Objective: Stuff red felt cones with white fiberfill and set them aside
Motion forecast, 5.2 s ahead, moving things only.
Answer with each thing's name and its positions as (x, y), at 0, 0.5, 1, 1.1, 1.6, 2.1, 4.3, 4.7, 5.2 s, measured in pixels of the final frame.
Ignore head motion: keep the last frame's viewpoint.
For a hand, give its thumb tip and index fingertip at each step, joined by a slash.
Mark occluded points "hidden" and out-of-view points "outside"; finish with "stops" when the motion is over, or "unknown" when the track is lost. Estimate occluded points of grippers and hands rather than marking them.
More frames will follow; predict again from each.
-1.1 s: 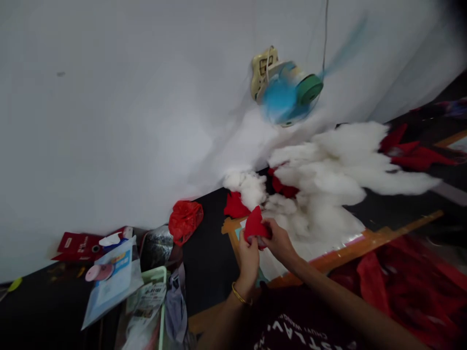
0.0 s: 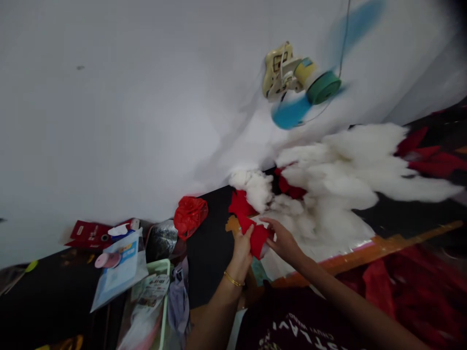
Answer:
red felt cone: (255, 236) (256, 233) (256, 234) (257, 234) (262, 233) (277, 233) hidden hidden hidden
left hand: (253, 223)/(252, 222) (254, 222)/(254, 220) (254, 226)/(257, 225) (260, 229)/(258, 225) (270, 235)/(260, 224) (282, 231)/(277, 227) (267, 248)/(265, 250) (242, 216)/(239, 207) (233, 213)/(234, 206)
right hand: (268, 236)/(263, 221) (265, 234)/(266, 224) (271, 234)/(272, 226) (274, 234)/(274, 226) (274, 231)/(269, 236) (295, 247)/(286, 230) unknown

